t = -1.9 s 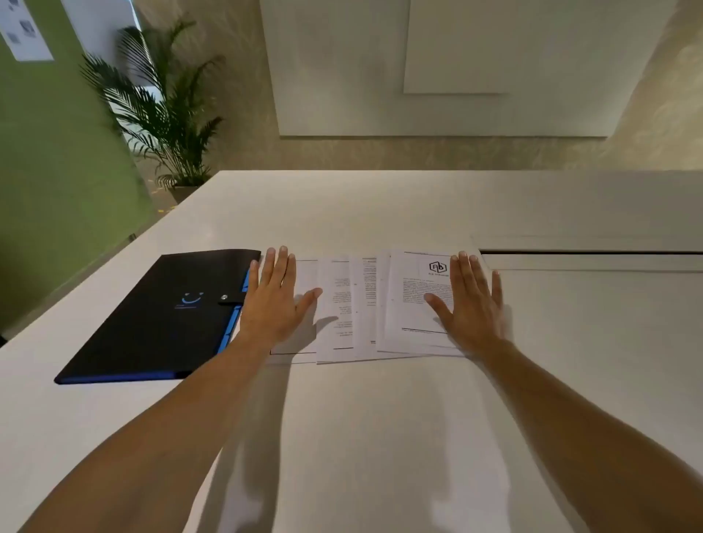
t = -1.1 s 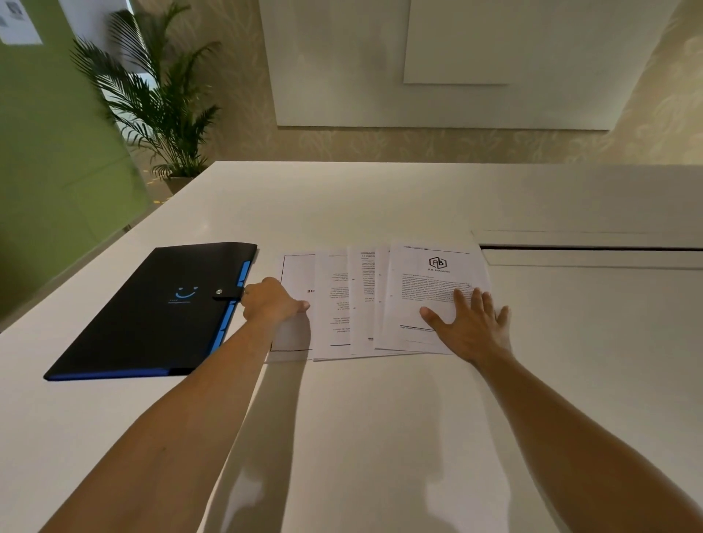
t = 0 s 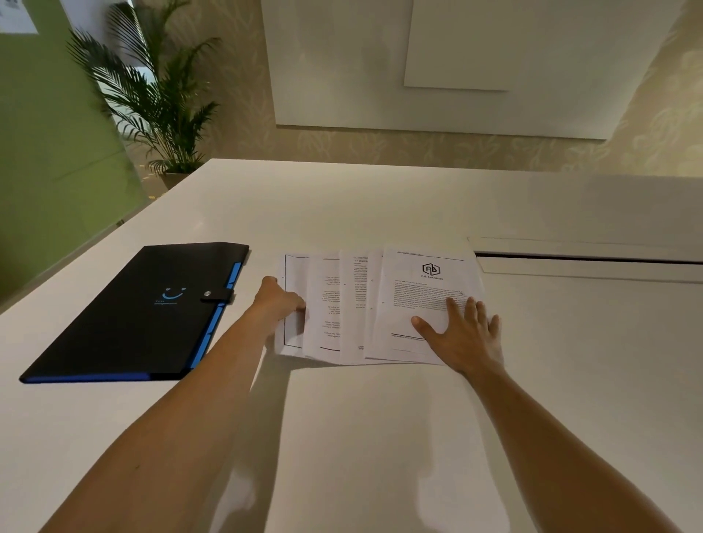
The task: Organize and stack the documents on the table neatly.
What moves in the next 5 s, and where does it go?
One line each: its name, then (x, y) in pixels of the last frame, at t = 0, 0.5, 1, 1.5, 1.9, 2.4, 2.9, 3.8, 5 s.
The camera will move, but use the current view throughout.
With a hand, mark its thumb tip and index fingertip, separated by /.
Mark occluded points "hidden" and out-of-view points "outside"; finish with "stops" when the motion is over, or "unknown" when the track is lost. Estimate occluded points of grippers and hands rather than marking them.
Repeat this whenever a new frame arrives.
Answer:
stack of white printed documents: (382, 307) (380, 310) (376, 302) (380, 272) (380, 208) (373, 248) (371, 242) (368, 238) (367, 211)
left hand: (305, 304)/(279, 287) (344, 293)/(317, 283) (349, 310)/(327, 274) (340, 286)/(323, 247) (332, 239)/(307, 198) (328, 244)/(307, 214) (323, 230)/(325, 213) (323, 235)/(309, 220) (340, 235)/(332, 221)
right hand: (417, 318)/(453, 298) (391, 321)/(425, 296) (401, 301)/(433, 288) (422, 295)/(417, 276) (425, 240)/(432, 216) (413, 269)/(432, 233) (411, 264)/(423, 237) (410, 269)/(416, 242) (404, 278)/(421, 256)

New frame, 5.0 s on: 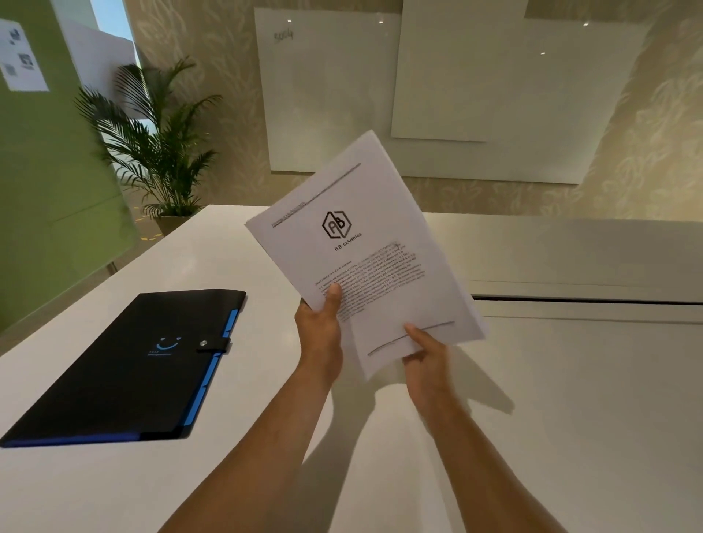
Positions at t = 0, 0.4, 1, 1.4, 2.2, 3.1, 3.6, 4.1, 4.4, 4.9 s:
stack of white printed documents: (365, 262) (372, 289) (379, 290) (368, 309) (369, 317) (365, 276) (347, 269) (358, 280) (354, 300) (345, 337)
left hand: (339, 285)/(331, 272) (330, 307)/(319, 290) (308, 273)/(301, 262) (304, 306)/(286, 286) (302, 315)/(290, 291) (332, 299)/(326, 283) (309, 271)/(299, 254) (309, 271)/(302, 253) (309, 304)/(301, 292) (307, 326)/(294, 315)
right hand: (402, 327)/(417, 303) (413, 331)/(418, 316) (433, 302)/(437, 285) (427, 320)/(440, 297) (432, 321)/(432, 304) (409, 320)/(418, 309) (405, 325)/(433, 311) (399, 296)/(412, 275) (390, 319)/(400, 306) (381, 343)/(383, 329)

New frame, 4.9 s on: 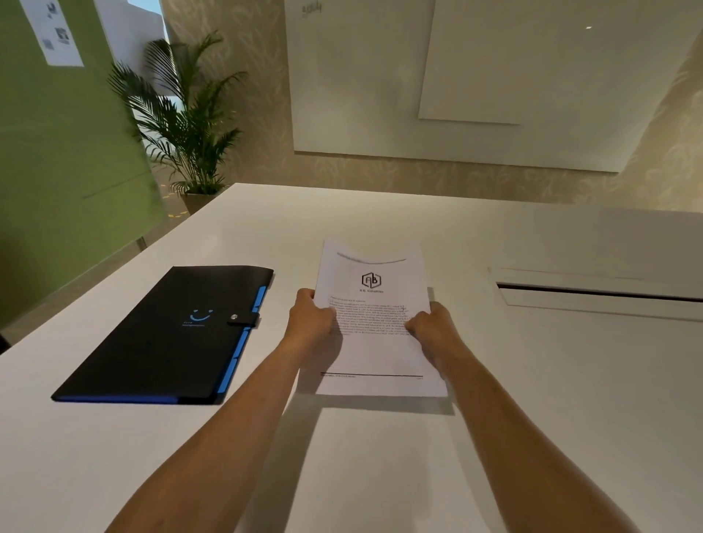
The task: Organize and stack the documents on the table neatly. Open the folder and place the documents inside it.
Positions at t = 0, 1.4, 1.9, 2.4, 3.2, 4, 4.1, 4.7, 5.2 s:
stack of white printed documents: (372, 319) (374, 342) stops
black and blue smiley folder: (176, 330) (176, 330) (174, 329) (175, 328) (196, 319) (236, 309) (237, 312) (248, 325) (246, 325)
left hand: (336, 305)/(323, 294) (225, 326)/(221, 320) (228, 331)/(221, 316) (242, 328)/(221, 317) (243, 302)/(237, 289) (238, 284)/(260, 245) (244, 286)/(256, 279) (323, 336)/(285, 326) (320, 345)/(287, 329)
right hand: (410, 326)/(411, 313) (251, 316)/(257, 310) (236, 331)/(242, 322) (250, 311)/(257, 303) (293, 300)/(301, 287) (311, 286)/(317, 275) (307, 288)/(311, 279) (413, 327)/(429, 325) (409, 329)/(420, 335)

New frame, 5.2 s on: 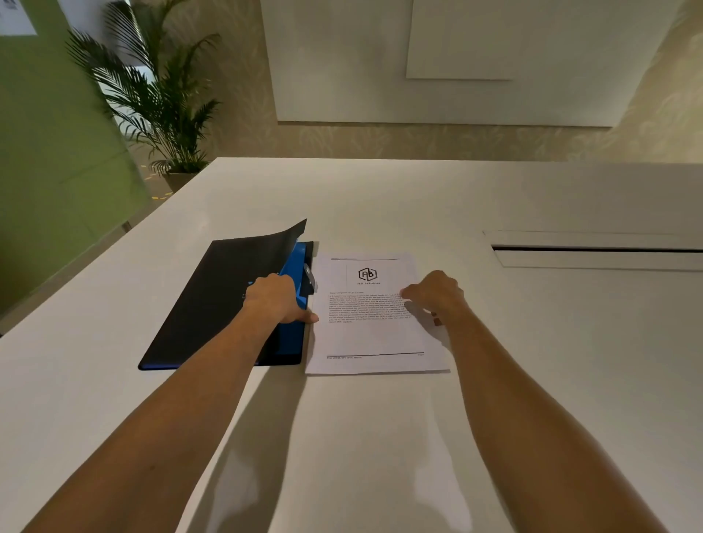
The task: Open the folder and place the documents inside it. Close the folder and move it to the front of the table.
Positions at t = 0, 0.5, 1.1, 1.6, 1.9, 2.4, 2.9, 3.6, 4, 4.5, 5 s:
stack of white printed documents: (372, 310) (370, 309) (382, 248) (343, 277) (351, 277) (381, 300) hidden hidden hidden hidden hidden
black and blue smiley folder: (238, 301) (238, 301) (242, 297) (267, 298) (309, 293) (335, 299) (341, 305) (340, 305) (340, 305) (348, 306) (378, 286)
left hand: (316, 317)/(282, 303) (317, 317)/(283, 304) (282, 291)/(279, 298) (312, 278)/(308, 282) (341, 274)/(338, 273) (377, 277)/(376, 274) (398, 308)/(377, 307) (383, 305)/(383, 286) (382, 307)/(380, 284) (323, 305)/(289, 283) (328, 284)/(308, 270)
right hand: (405, 296)/(416, 301) (406, 292)/(424, 283) (423, 252)/(425, 236) (367, 261)/(372, 249) (343, 268)/(349, 268) (373, 281)/(384, 271) (409, 288)/(414, 278) (393, 303)/(390, 289) (395, 305)/(393, 290) (388, 310)/(411, 307) (432, 317)/(431, 288)

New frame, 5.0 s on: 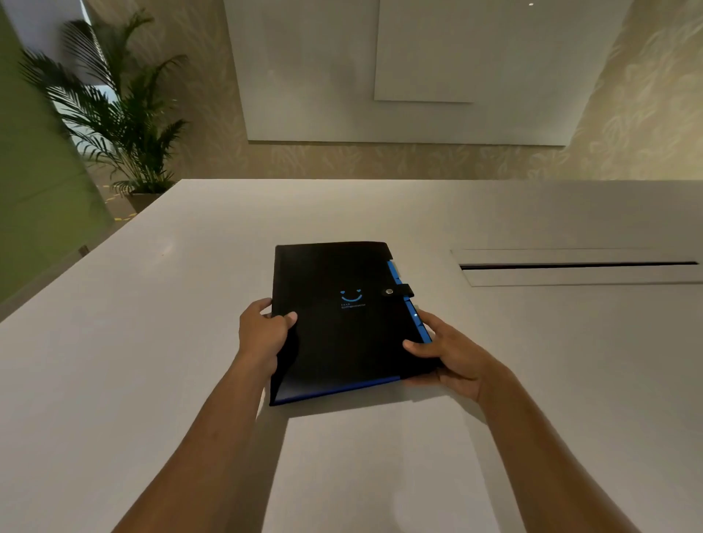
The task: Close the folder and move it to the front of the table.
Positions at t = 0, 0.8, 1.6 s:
black and blue smiley folder: (344, 315) (407, 232) (395, 222)
left hand: (293, 314)/(272, 300) (375, 238)/(354, 228) (369, 227)/(352, 227)
right hand: (400, 347)/(399, 314) (451, 262)/(457, 240) (428, 238)/(438, 240)

